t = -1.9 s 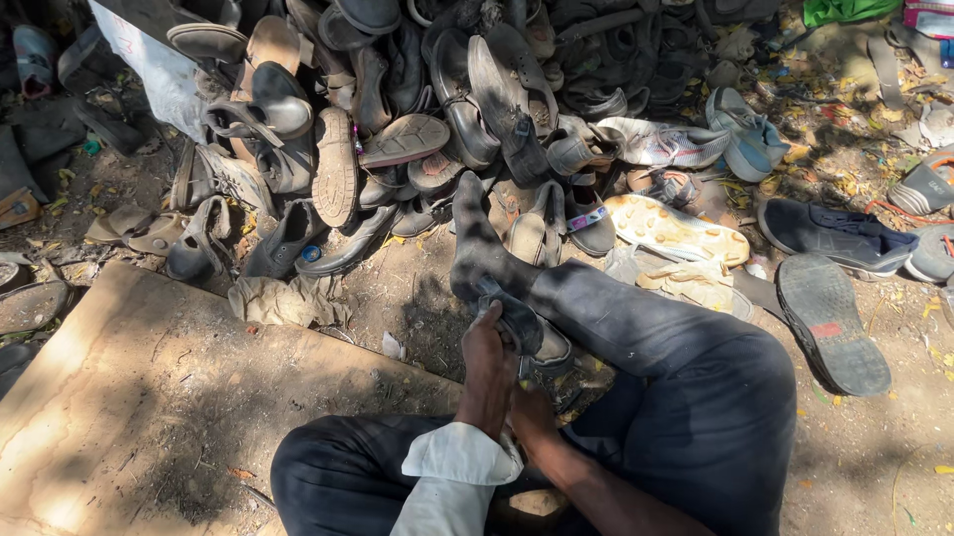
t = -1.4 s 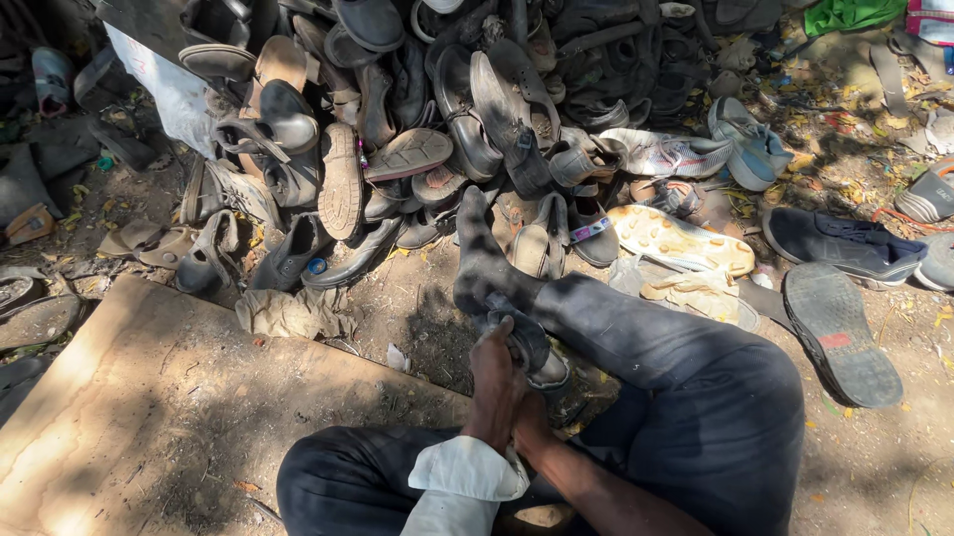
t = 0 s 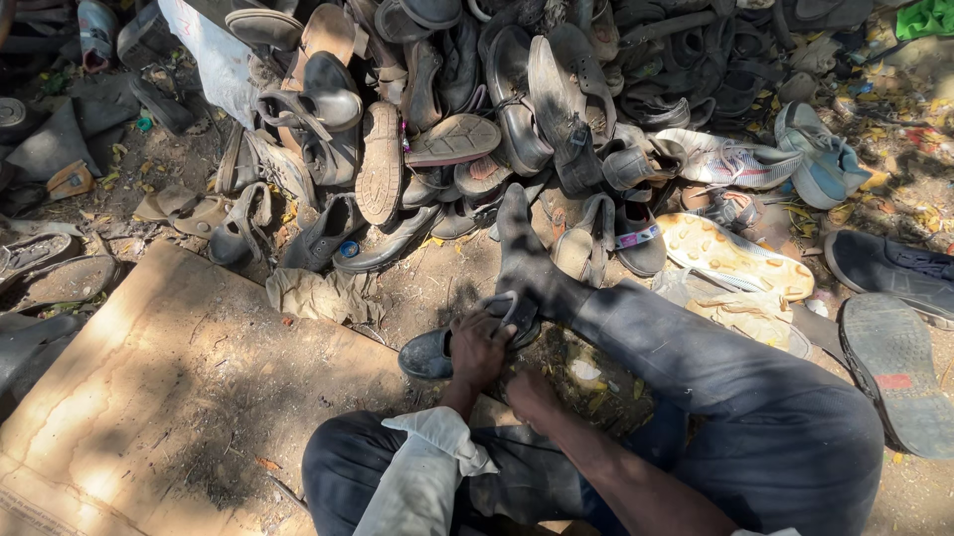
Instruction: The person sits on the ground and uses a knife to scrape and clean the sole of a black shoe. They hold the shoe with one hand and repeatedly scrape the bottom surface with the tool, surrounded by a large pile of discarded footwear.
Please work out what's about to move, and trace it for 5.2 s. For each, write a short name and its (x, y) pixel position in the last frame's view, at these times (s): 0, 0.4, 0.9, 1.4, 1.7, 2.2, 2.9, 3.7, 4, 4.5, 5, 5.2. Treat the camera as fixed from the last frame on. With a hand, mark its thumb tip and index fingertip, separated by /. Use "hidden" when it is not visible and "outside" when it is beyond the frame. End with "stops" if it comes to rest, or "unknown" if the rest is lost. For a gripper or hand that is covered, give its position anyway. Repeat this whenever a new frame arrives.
yellow-handled knife: hidden hidden (492, 385) hidden hidden hidden hidden (507, 430) (516, 411) (541, 424) (509, 413) (550, 399)
black strapped sandal: (465, 341) (466, 336) (491, 336) (502, 348) (514, 344) (508, 344) (509, 330) (503, 333) (491, 334) (501, 331) (477, 341) (462, 344)
left hand: (510, 333)/(502, 332) (501, 321)/(495, 322) (471, 348)/(468, 336) (511, 376)/(501, 371) (517, 382)/(509, 373) (506, 373)/(503, 371) (515, 368)/(509, 362) (505, 356)/(493, 362) (501, 337)/(501, 350) (513, 334)/(519, 349) (474, 332)/(487, 339) (484, 341)/(486, 345)
right hand: (506, 379)/(507, 383) (499, 389)/(495, 397) (489, 395)/(496, 416) (514, 375)/(524, 380) (525, 374)/(531, 377) (531, 377)/(536, 379) (524, 411)/(528, 416) (511, 446)/(508, 464) (519, 406)/(522, 422) (538, 433)/(533, 438) (506, 425)/(497, 430) (539, 405)/(536, 403)

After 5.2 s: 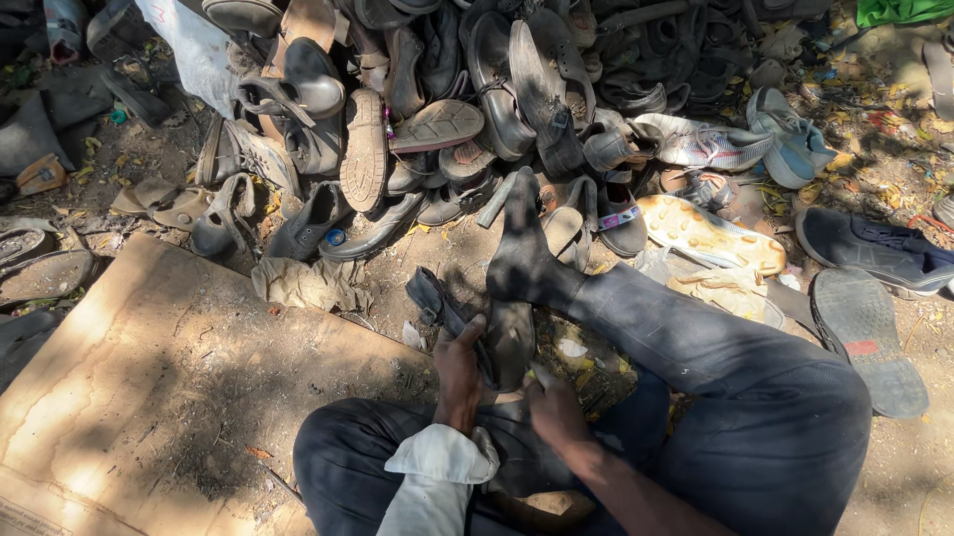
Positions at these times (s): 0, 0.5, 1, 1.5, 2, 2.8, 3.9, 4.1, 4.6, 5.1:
yellow-handled knife: (540, 374) (525, 374) (510, 373) (494, 373) (529, 397) (560, 377) (559, 359) (572, 385) (571, 385) (542, 370)
black strapped sandal: (452, 322) (458, 319) (441, 324) (423, 351) (446, 413) (352, 410) (491, 334) (482, 332) stops
left hand: (474, 318)/(475, 322) (479, 338)/(475, 329) (476, 351)/(472, 343) (470, 391)/(463, 381) (486, 449)/(482, 452) (398, 421)/(403, 431) (528, 371)/(496, 339) (541, 385)/(490, 339) (542, 395)/(485, 333) (512, 365)/(490, 344)
right hand: (529, 380)/(526, 379) (508, 324)/(499, 326) (504, 359)/(493, 352) (507, 384)/(497, 376) (562, 412)/(527, 396) (586, 397)/(572, 375) (578, 377)/(573, 362) (587, 397)/(581, 385) (585, 397)/(579, 383) (564, 390)/(558, 370)

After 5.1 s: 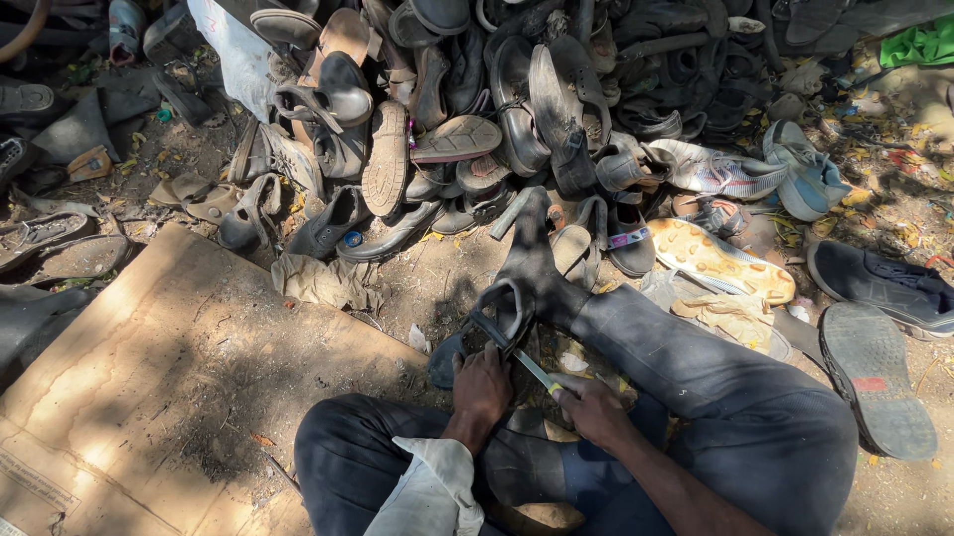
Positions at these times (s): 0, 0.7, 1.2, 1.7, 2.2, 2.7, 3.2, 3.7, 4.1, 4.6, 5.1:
yellow-handled knife: (538, 374) (533, 362) (594, 318) (599, 327) (549, 307) (598, 154) (436, 367) (554, 321) (529, 334) (515, 349) (499, 350)
black strapped sandal: (483, 331) outside hidden hidden hidden hidden hidden hidden hidden hidden hidden
dark detached sandal sole: (519, 351) (519, 351) (529, 345) (488, 351) hidden hidden hidden hidden hidden hidden hidden
dusty grey-brown sandal: (629, 167) (629, 167) (629, 167) (629, 167) (629, 167) (632, 162) (476, 307) (450, 333) (467, 328) (461, 312) (460, 315)
left hand: (509, 366)/(490, 344) (774, 478)/(782, 437) (514, 350)/(489, 342) (457, 347)/(459, 360) (74, 236)/(90, 214) (440, 318)/(434, 318) (448, 325)/(448, 312) (458, 352)/(440, 345) (486, 341)/(484, 338) (476, 329)/(473, 328) (474, 331)/(472, 330)
right hand: (558, 395)/(555, 376) (550, 386)/(546, 372) (589, 343)/(591, 333) (591, 347)/(583, 346) (553, 323)/(554, 321) (595, 177)/(596, 173) (452, 383)/(450, 371) (545, 353)/(543, 344) (541, 367)/(541, 361) (517, 357)/(520, 343) (509, 365)/(513, 347)

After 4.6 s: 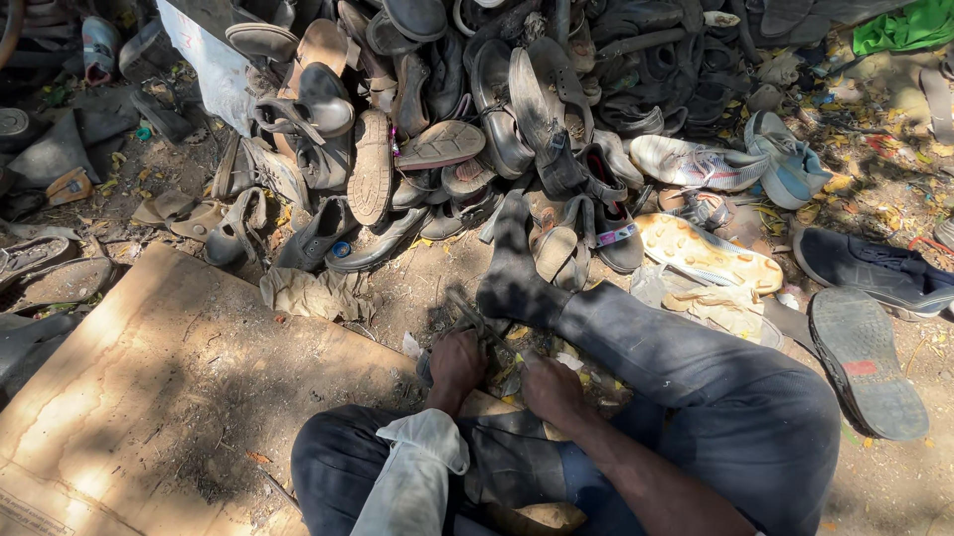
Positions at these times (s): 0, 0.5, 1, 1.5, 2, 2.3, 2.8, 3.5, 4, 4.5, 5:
yellow-handled knife: (522, 362) (506, 364) (487, 346) (478, 375) (479, 398) (493, 395) (531, 366) (549, 421) (552, 397) (551, 413) (535, 398)
dusty grey-brown sandal: (465, 328) (464, 330) (462, 327) (463, 323) (458, 328) (467, 328) (508, 330) (521, 331) (530, 339) (537, 342) (535, 344)
left hand: (482, 345)/(479, 343) (480, 347)/(478, 346) (476, 336)/(467, 342) (473, 333)/(463, 339) (471, 331)/(463, 340) (476, 372)/(467, 365) (526, 356)/(517, 365) (537, 351)/(536, 363) (537, 348)/(533, 364) (525, 331)/(527, 342) (528, 335)/(533, 345)
right hand: (525, 370)/(527, 356) (518, 379)/(520, 360) (499, 364)/(502, 367) (485, 395)/(483, 398) (481, 409)/(479, 414) (491, 407)/(489, 415) (535, 382)/(537, 382) (550, 437)/(549, 435) (550, 420)/(554, 420) (545, 420)/(536, 425) (522, 416)/(516, 423)

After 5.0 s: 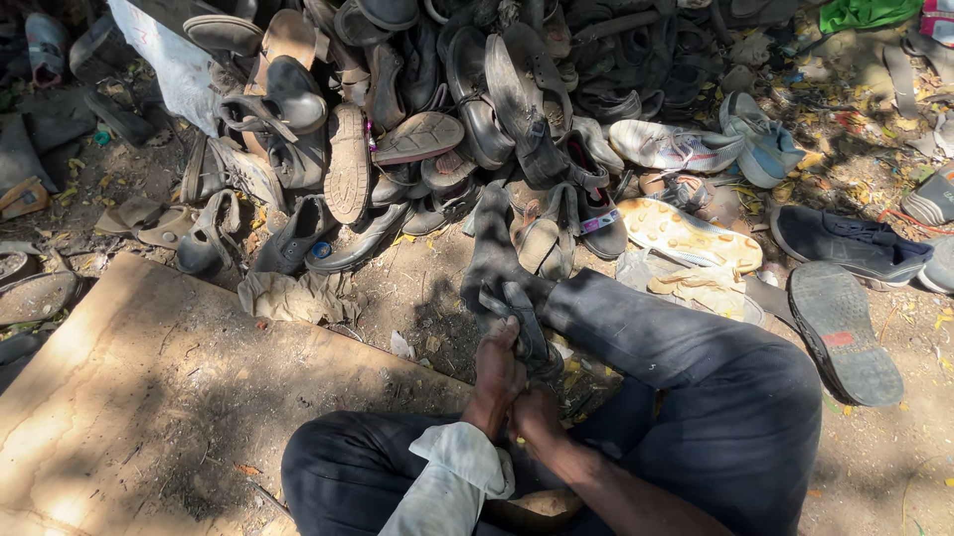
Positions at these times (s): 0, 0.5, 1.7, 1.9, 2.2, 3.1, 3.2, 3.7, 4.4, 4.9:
yellow-handled knife: (526, 386) (546, 398) (499, 360) (514, 383) (494, 393) (501, 387) (503, 375) (505, 375) (492, 434) (508, 357)
dusty grey-brown sandal: (525, 332) (514, 350) (454, 355) (456, 359) (456, 356) (462, 344) (465, 327) (479, 329) (470, 321) (423, 328)
left hand: (518, 323)/(523, 333) (537, 373)/(541, 361) (491, 332)/(483, 338) (485, 330)/(479, 339) (471, 322)/(472, 331) (474, 352)/(464, 348) (475, 340)/(470, 340) (492, 358)/(484, 349) (482, 329)/(481, 325) (431, 327)/(436, 336)
right hand: (513, 404)/(508, 411) (542, 389)/(533, 392) (502, 363)/(504, 372) (513, 392)/(518, 412) (498, 397)/(499, 408) (502, 393)/(505, 398) (503, 385)/(505, 387) (513, 378)/(514, 394) (481, 440)/(480, 461) (514, 387)/(509, 372)

